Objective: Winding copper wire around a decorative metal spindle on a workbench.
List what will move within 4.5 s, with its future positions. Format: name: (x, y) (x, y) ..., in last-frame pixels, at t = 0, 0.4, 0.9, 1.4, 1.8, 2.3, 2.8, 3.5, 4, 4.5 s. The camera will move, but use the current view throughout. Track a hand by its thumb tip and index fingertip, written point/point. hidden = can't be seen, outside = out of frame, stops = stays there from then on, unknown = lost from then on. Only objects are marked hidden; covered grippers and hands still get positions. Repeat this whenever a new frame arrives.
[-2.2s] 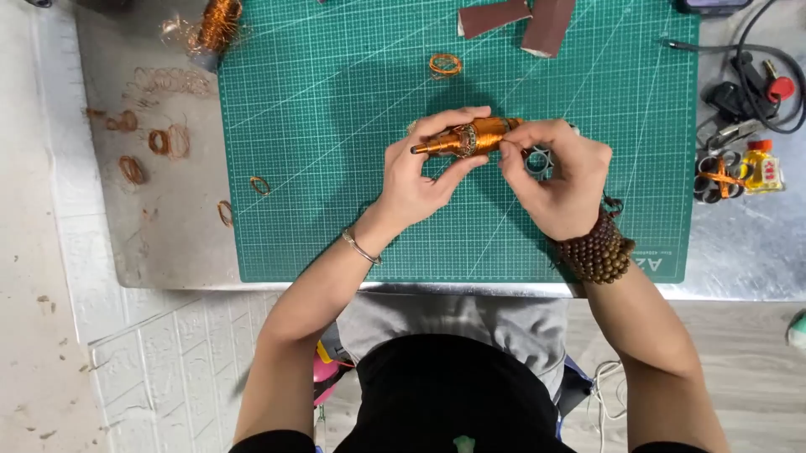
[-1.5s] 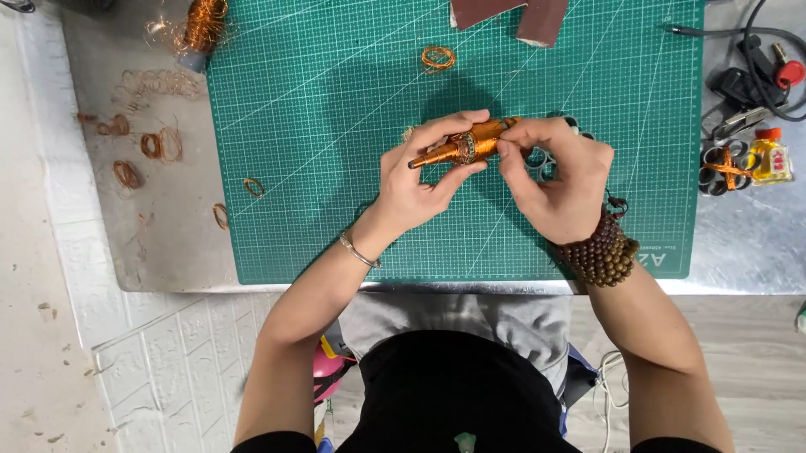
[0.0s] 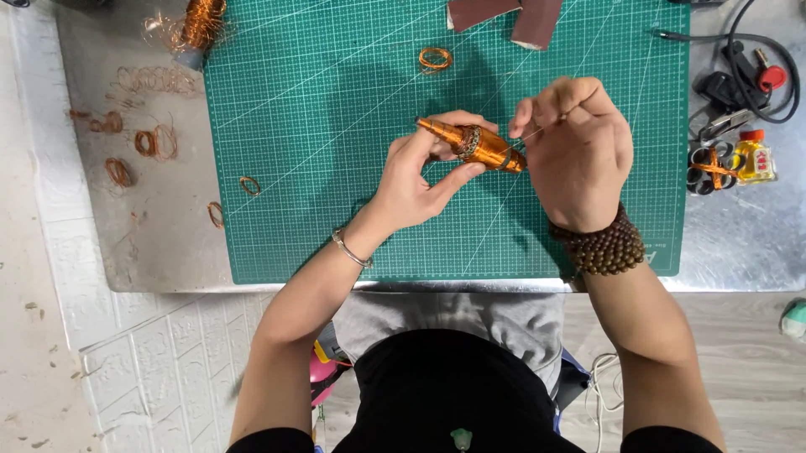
copper wire-wrapped metal spindle: (474, 143) (466, 144) (457, 135) (459, 139) (459, 148) (457, 148) (461, 152) (464, 160) stops
left hand: (484, 166)/(482, 122) (475, 162)/(473, 123) (463, 155)/(459, 112) (468, 159)/(461, 112) (469, 170)/(465, 121) (473, 169)/(464, 122) (469, 172)/(463, 128) (481, 177)/(465, 137) (481, 179)/(468, 140) (479, 179)/(469, 143)
right hand: (568, 109)/(562, 118) (682, 72)/(644, 83) (550, 115)/(562, 95) (516, 127)/(508, 121) (525, 137)/(515, 143) (500, 158)/(501, 163) (505, 155)/(505, 158) (514, 157)/(506, 162) stops

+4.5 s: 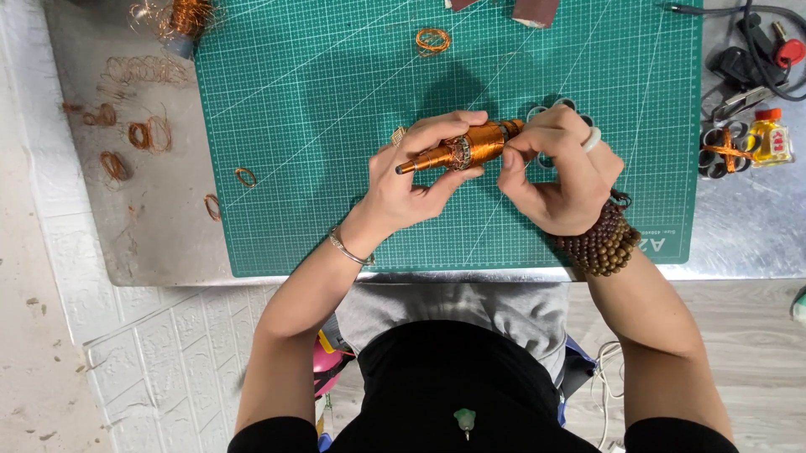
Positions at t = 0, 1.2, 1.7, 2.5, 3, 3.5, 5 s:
right hand: (514, 136)/(509, 145) (509, 142)/(501, 147) (507, 143)/(502, 146) (509, 143)/(503, 151) (514, 144)/(504, 149) (507, 143)/(505, 155) (554, 111)/(558, 121)

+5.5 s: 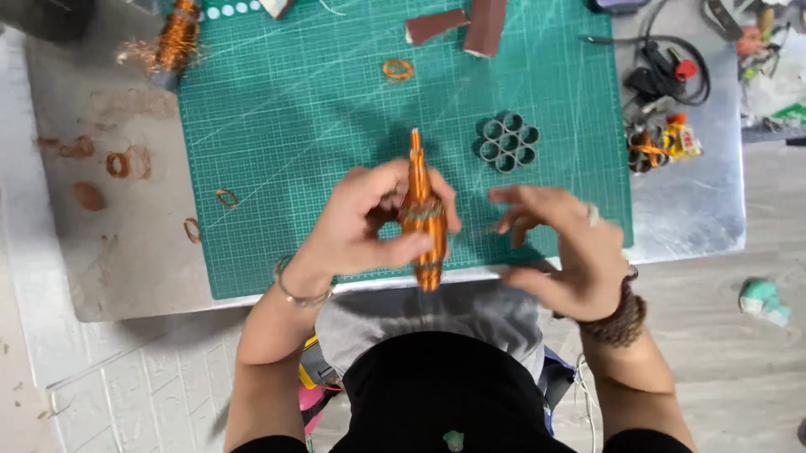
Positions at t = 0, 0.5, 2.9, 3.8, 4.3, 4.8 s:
copper wire-wrapped metal spindle: (423, 216) hidden (382, 344) (418, 150) (420, 139) (410, 124)
left hand: (437, 235)/(445, 197) outside/(452, 443) (398, 387)/(394, 338) (431, 162)/(428, 123) (424, 150)/(432, 116) (414, 137)/(418, 107)
right hand: (504, 275)/(520, 193) outside (562, 196)/(557, 199) (444, 154)/(441, 163) (446, 142)/(439, 155) (535, 96)/(526, 104)

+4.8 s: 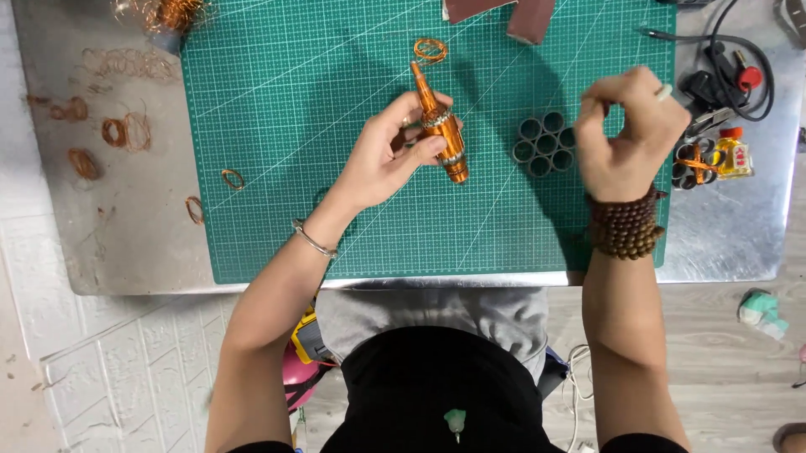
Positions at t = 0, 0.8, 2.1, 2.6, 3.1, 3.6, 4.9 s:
copper wire-wrapped metal spindle: (441, 127) (445, 155) (446, 153) (446, 157) (446, 159) stops
left hand: (445, 143)/(452, 108) (460, 177)/(448, 134) (455, 171)/(450, 141) (455, 178)/(445, 140) (455, 182)/(445, 144) stops
right hand: (582, 105)/(570, 113) (489, 143)/(482, 145) (487, 152)/(479, 156) (483, 161)/(475, 165) (481, 161)/(476, 165) (479, 164)/(486, 166) (495, 154)/(489, 159)

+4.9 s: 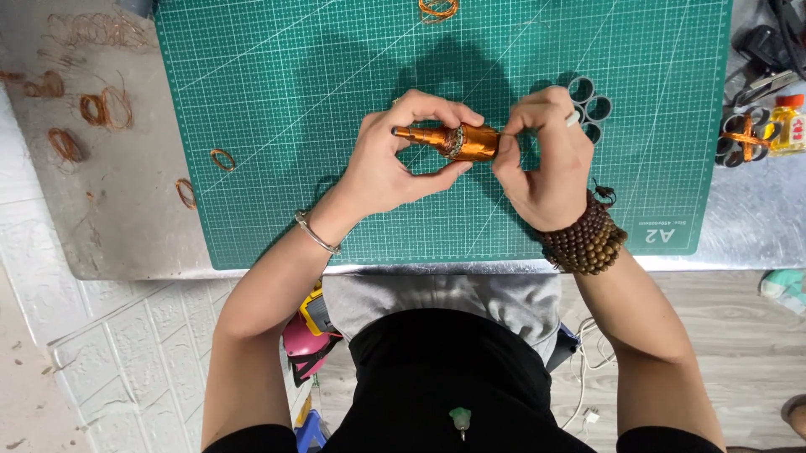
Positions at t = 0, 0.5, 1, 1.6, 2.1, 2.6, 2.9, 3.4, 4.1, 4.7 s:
copper wire-wrapped metal spindle: (460, 142) (467, 135) (470, 135) (470, 119) (472, 125) (463, 121) (463, 119) (461, 121) (454, 121) (462, 136)
left hand: (470, 166)/(459, 124) (476, 161)/(476, 105) (478, 158)/(478, 117) (481, 146)/(485, 98) (480, 154)/(485, 101) (475, 145)/(476, 99) (473, 142)/(475, 95) (473, 142)/(469, 95) (466, 145)/(461, 94) (461, 146)/(474, 108)
right hand: (513, 129)/(506, 135) (514, 114)/(509, 119) (514, 113)/(510, 111) (520, 118)/(513, 122) (510, 123)/(508, 126) (506, 124)/(509, 126) (498, 132)/(497, 132) (494, 139)/(502, 126) (490, 147)/(489, 136) (490, 152)/(493, 131)

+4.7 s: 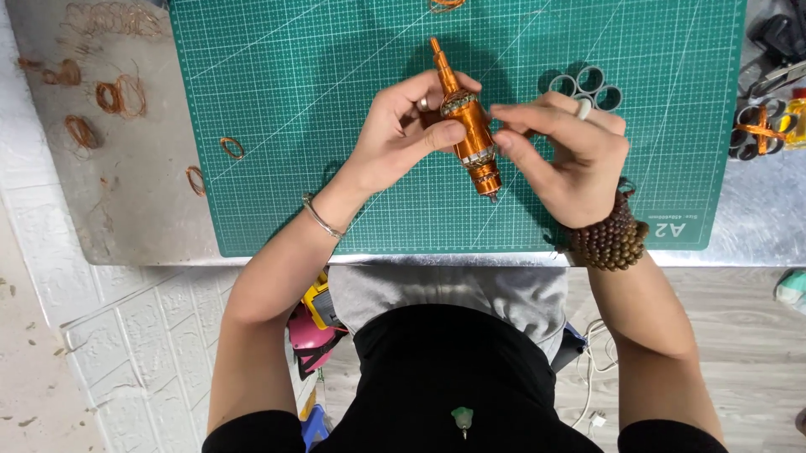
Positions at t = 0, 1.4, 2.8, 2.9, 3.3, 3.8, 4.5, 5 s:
copper wire-wrapped metal spindle: (466, 121) (458, 118) (454, 119) (456, 121) (453, 120) (453, 121) (461, 130) (451, 115)
left hand: (464, 130)/(478, 93) (455, 115)/(467, 87) (465, 143)/(460, 90) (467, 147)/(462, 93) (466, 148)/(458, 93) (468, 150)/(454, 95) (472, 159)/(464, 101) (467, 139)/(443, 92)
right hand: (494, 137)/(497, 116) (498, 140)/(490, 131) (480, 154)/(487, 136) (482, 153)/(492, 135) (481, 151)/(497, 134) (485, 145)/(494, 129) (502, 139)/(503, 149) (545, 109)/(537, 122)

